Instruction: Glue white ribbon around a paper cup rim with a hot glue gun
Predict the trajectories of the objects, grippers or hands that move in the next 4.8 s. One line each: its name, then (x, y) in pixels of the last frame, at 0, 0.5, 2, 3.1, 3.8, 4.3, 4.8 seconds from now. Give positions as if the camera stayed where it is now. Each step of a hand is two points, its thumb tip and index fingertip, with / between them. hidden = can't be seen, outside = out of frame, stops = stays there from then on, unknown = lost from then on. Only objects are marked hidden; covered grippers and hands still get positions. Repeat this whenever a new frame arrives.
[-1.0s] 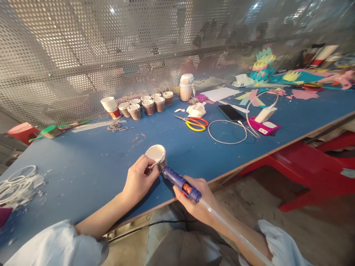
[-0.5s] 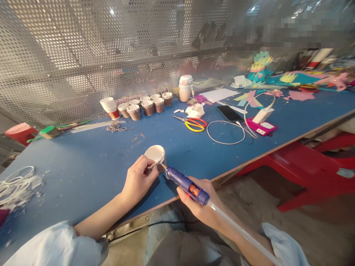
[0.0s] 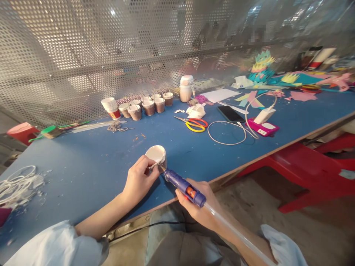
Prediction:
brown paper cup with white rim: (156, 157) (156, 157) (157, 158) (157, 158) (158, 158) (160, 163) (161, 163)
blue hot glue gun: (184, 187) (181, 183) (180, 185) (185, 187) (195, 184) (195, 183) (198, 180)
thin white ribbon: (155, 165) (155, 165) (154, 165) (156, 166) (158, 167) (159, 175) (161, 171)
left hand: (155, 166)/(155, 171) (155, 165)/(155, 170) (155, 166)/(156, 171) (157, 166)/(157, 171) (159, 167)/(160, 166) (160, 172)/(159, 160) (167, 182)/(157, 153)
right hand: (178, 190)/(187, 198) (176, 188)/(185, 196) (177, 190)/(185, 198) (179, 191)/(189, 200) (187, 186)/(196, 196) (187, 186)/(195, 195) (189, 183)/(194, 190)

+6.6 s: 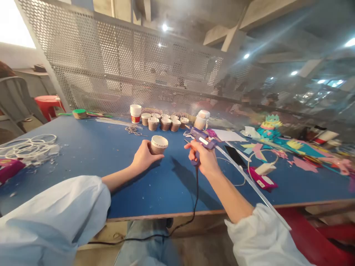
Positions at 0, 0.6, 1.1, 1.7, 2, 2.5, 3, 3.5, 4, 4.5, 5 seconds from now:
brown paper cup with white rim: (159, 146) (158, 151) (158, 153) stops
blue hot glue gun: (202, 139) (183, 143) (181, 145) (185, 148) (189, 144) (186, 147) stops
thin white ribbon: (159, 145) (157, 154) (157, 155) (159, 156) (159, 156) (159, 156) (157, 157) (156, 154) stops
left hand: (163, 155)/(152, 146) (158, 160)/(153, 145) (159, 165)/(152, 145) (145, 145)/(143, 137) (148, 149)/(146, 144) (141, 147)/(143, 144) (155, 159)/(154, 152) (153, 155)/(157, 152) (157, 156)/(161, 154) (149, 153)/(155, 148) (148, 153)/(154, 149)
right hand: (190, 140)/(190, 146) (178, 144)/(175, 150) (176, 146)/(173, 152) (178, 148)/(177, 148) (182, 145)/(183, 148) (188, 157)/(193, 159) (163, 159)/(161, 156) (159, 155)/(159, 158) (160, 155)/(160, 157) (158, 154)/(160, 158) (162, 154)/(162, 156)

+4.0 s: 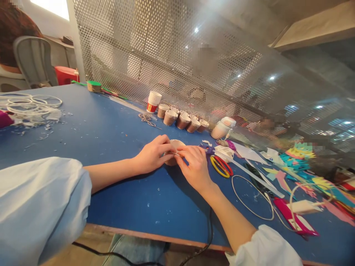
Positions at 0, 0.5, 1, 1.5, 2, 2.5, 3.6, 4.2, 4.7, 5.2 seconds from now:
brown paper cup with white rim: (175, 151) (173, 152) (174, 153) (174, 152) (176, 153) (179, 152) (182, 155) (181, 152) (179, 153) (184, 157)
thin white ribbon: (174, 152) (172, 150) (174, 152) (174, 152) (176, 153) (180, 156) (183, 156) (182, 149) (181, 149) (187, 151)
left hand: (174, 154)/(178, 153) (164, 149)/(172, 144) (163, 148)/(171, 145) (162, 148)/(170, 145) (163, 150)/(171, 146) (174, 158)/(177, 154) (182, 154)/(174, 156) (182, 146)/(179, 146) (184, 147)/(180, 149) (188, 150)/(186, 152)
right hand: (177, 154)/(176, 157) (175, 153)/(176, 157) (180, 153)/(180, 157) (180, 154)/(179, 156) (185, 153)/(181, 154) (188, 156)/(187, 156) (188, 156)/(186, 160) (183, 156)/(182, 157) (182, 152)/(180, 149) (186, 153)/(186, 155)

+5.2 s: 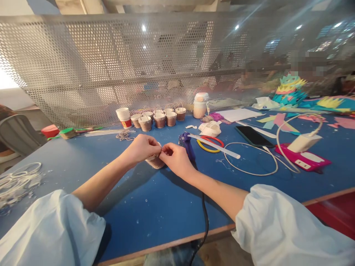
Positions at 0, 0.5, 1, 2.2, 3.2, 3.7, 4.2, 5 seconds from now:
brown paper cup with white rim: (156, 159) (155, 155) (156, 158) (154, 157) (144, 164) (144, 164) (144, 164) (150, 163)
thin white ribbon: (159, 151) (153, 151) (157, 153) (155, 160) (156, 162) stops
left hand: (159, 151)/(159, 153) (156, 145)/(155, 148) (161, 149)/(161, 148) (153, 161)/(152, 165) (152, 171)/(157, 175) (163, 211)/(158, 225) unknown
right hand: (161, 153)/(162, 155) (167, 155)/(171, 159) (168, 144)/(168, 150) (160, 159)/(158, 164) (153, 170)/(144, 169) (166, 216)/(149, 204) (200, 161)/(194, 163) (181, 145)/(182, 147)

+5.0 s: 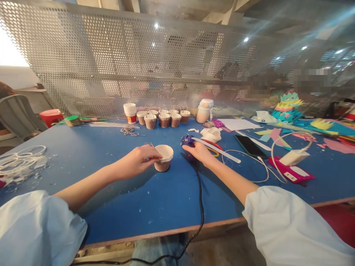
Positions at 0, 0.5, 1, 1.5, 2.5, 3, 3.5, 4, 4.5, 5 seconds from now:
blue hot glue gun: (188, 143) (198, 143) (186, 165) (183, 165) (183, 169) (186, 169) stops
thin white ribbon: (163, 160) (156, 151) (158, 158) stops
left hand: (157, 158)/(163, 161) (154, 150)/(156, 154) (154, 159)/(157, 160) (155, 158)/(156, 164) (157, 160)/(159, 165) stops
right hand: (184, 146)/(185, 147) (192, 154)/(189, 154) (181, 175)/(188, 181) (178, 176)/(187, 182) (178, 179)/(183, 183) stops

